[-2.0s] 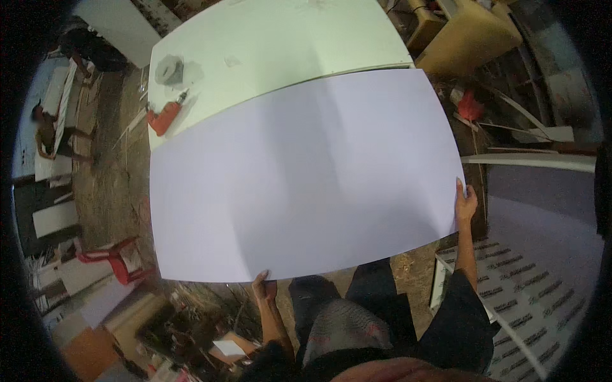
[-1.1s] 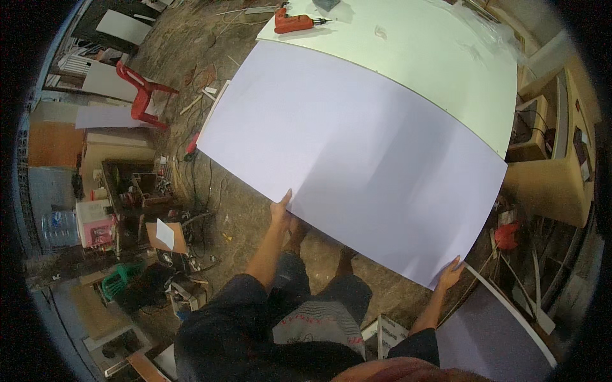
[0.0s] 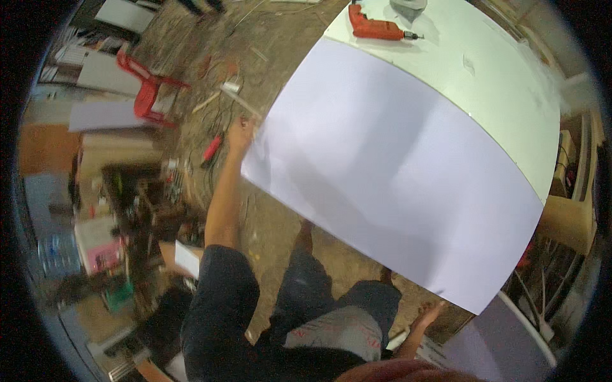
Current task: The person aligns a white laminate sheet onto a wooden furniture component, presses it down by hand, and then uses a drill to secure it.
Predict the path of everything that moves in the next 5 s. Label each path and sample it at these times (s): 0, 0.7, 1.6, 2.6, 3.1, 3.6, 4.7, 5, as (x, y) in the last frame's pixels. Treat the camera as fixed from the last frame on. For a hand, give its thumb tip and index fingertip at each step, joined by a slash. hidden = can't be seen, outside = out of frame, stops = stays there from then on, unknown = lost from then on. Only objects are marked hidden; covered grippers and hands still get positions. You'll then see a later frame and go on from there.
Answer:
white laminate sheet: (392, 167) (396, 159) (376, 148) (351, 160) (369, 144) (341, 150) (339, 158) (336, 159)
left hand: (253, 117)/(243, 115) (301, 91)/(298, 95) (313, 84)/(316, 83) (251, 186)/(254, 174) (243, 199)/(256, 182) (269, 105)/(276, 104) (315, 62)/(318, 55) (313, 62)/(318, 61)
right hand: (442, 302)/(434, 300) (398, 266)/(407, 281) (377, 242)/(385, 256) (311, 215)/(308, 215) (277, 198)/(272, 198) (264, 190)/(267, 193) (249, 167)/(253, 175) (248, 170)/(251, 178)

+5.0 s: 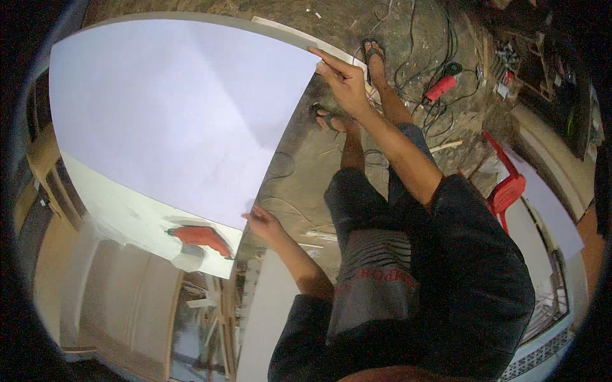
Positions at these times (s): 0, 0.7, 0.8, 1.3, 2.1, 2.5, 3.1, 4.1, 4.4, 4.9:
white laminate sheet: (177, 115) (170, 106) (165, 106) (158, 108) (162, 111) (162, 119) (225, 81) (183, 55) (149, 98) (141, 106)
left hand: (253, 210)/(253, 207) (311, 80)/(306, 50) (313, 79)/(306, 51) (307, 81)/(300, 56) (312, 81)/(305, 61) (312, 80)/(295, 51) (266, 211)/(265, 217) (190, 270)/(185, 273) (189, 250)/(186, 248) (183, 240)/(185, 238)
right hand: (318, 68)/(314, 53) (316, 68)/(313, 55) (315, 70)/(313, 57) (312, 71)/(311, 60) (314, 70)/(313, 64) (314, 68)/(310, 60) (355, 52)/(349, 42) (393, 42)/(355, 18) (293, 126)/(275, 104) (216, 227)/(217, 217)

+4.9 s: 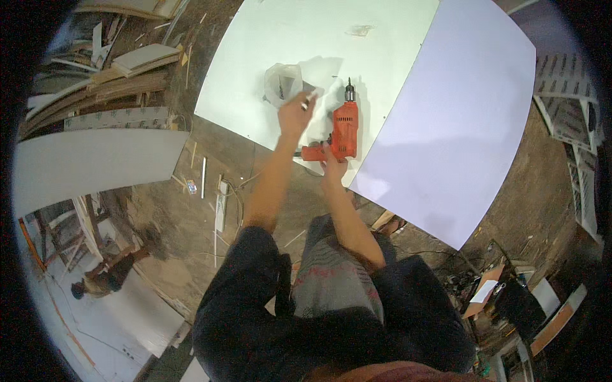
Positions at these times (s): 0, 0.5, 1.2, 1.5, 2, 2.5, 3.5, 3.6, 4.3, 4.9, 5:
orange electric drill: (343, 129) (346, 129) (445, 303) (465, 330) (475, 337) (474, 347) (469, 355) (470, 355) (463, 348) (438, 303) (452, 287)
small dark screw: (308, 99) (288, 113) (424, 203) (471, 248) (502, 300) (511, 315) (505, 313) (506, 314) (503, 315) (457, 260) (449, 243)
left hand: (316, 101)/(308, 98) (295, 105)/(290, 106) (420, 199)/(426, 198) (471, 246)/(473, 244) (503, 300)/(505, 296) (512, 315)/(512, 313) (509, 313)/(507, 311) (510, 313)/(508, 312) (508, 315)/(507, 312) (460, 256)/(459, 259) (451, 240)/(450, 244)
right hand: (327, 146)/(332, 145) (334, 144)/(346, 140) (420, 314)/(444, 299) (434, 335)/(456, 325) (445, 339)/(462, 335) (445, 348)/(461, 343) (441, 354)/(453, 351) (441, 355)/(454, 351) (432, 349)/(445, 344) (416, 315)/(415, 307) (429, 299)/(432, 295)

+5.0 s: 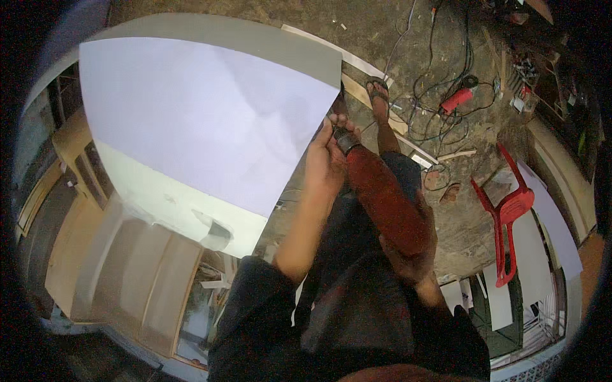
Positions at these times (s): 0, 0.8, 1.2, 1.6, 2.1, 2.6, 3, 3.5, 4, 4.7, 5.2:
orange electric drill: (385, 199) (361, 180) (360, 179) (358, 174) (365, 172) (368, 173) (371, 175) (369, 170) (373, 163) (377, 149) (384, 172)
small dark screw: (332, 122) (339, 101) (339, 100) (336, 99) (338, 99) (340, 100) (341, 102) (340, 99) hidden hidden (334, 92)
left hand: (324, 122)/(336, 119) (334, 102)/(351, 100) (333, 100)/(350, 98) (334, 100)/(346, 95) (335, 101)/(348, 96) (334, 102)/(350, 98) (337, 104)/(349, 100) (336, 101)/(350, 98) (350, 104)/(367, 101) (340, 107)/(353, 106) (350, 95)/(364, 104)
right hand: (384, 243)/(415, 202) (352, 212)/(386, 187) (352, 215)/(383, 185) (342, 203)/(372, 173) (353, 211)/(389, 174) (357, 215)/(391, 180) (359, 217)/(393, 183) (361, 213)/(395, 174) (361, 200)/(400, 167) (367, 187)/(405, 158) (374, 216)/(414, 189)

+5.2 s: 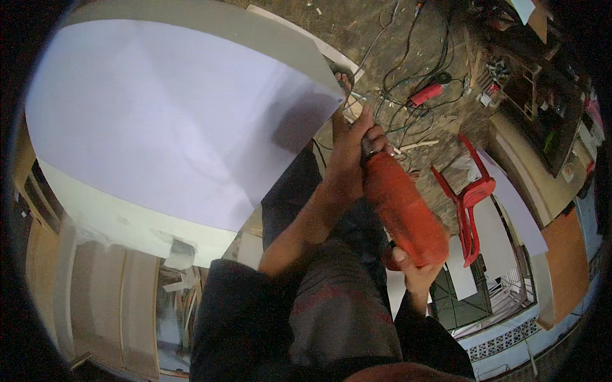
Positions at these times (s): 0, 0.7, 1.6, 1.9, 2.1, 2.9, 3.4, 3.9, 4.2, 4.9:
orange electric drill: (404, 205) (389, 189) (389, 189) (400, 194) (387, 190) (394, 185) (398, 181) (396, 183) stops
left hand: (365, 110)/(374, 118) (375, 107)/(364, 117) (374, 109)/(364, 113) (379, 116)/(379, 123) (371, 105)/(370, 111) (375, 104)/(371, 99) (381, 99)/(372, 109) (373, 99)/(373, 110) (379, 104)/(376, 117) (375, 104)/(365, 122)
right hand: (391, 251)/(428, 219) (378, 236)/(414, 200) (378, 238)/(423, 203) (388, 240)/(428, 208) (378, 236)/(417, 202) (383, 231)/(428, 195) (390, 230)/(435, 198) (389, 229)/(442, 192) (389, 234)/(442, 195) (390, 233)/(455, 188)

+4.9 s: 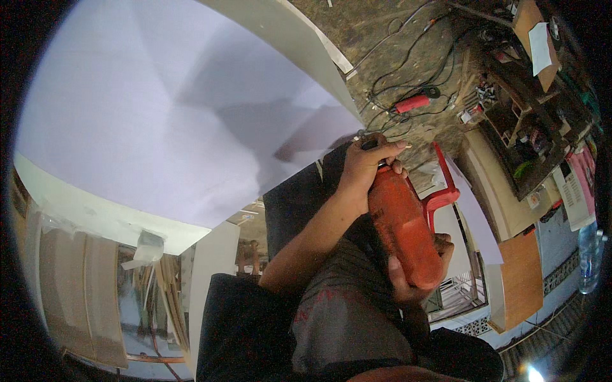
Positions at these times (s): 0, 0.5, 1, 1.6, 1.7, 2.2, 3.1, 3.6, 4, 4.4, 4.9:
orange electric drill: (404, 224) (413, 223) (400, 238) (380, 246) (379, 251) (326, 292) (314, 320) (320, 330) (313, 350) (322, 355) (337, 352)
small dark screw: hidden hidden hidden hidden hidden hidden hidden hidden (251, 361) (295, 378) (319, 374)
left hand: (397, 142)/(383, 156) (364, 160)/(352, 146) (371, 117)/(362, 107) (250, 223)/(241, 207) (217, 233)/(205, 226) (141, 224)/(140, 222) (150, 233)/(145, 233) (135, 246)/(133, 242) (242, 365)/(242, 363) outside/(291, 379) (318, 379)/(320, 376)
right hand: (388, 260)/(447, 229) (403, 257)/(435, 232) (405, 259)/(412, 245) (384, 261)/(386, 246) (384, 267)/(388, 251) (334, 306)/(341, 293) (310, 330)/(326, 318) (316, 337)/(332, 326) (311, 352)/(329, 346) (320, 355)/(336, 353) (334, 351)/(350, 348)

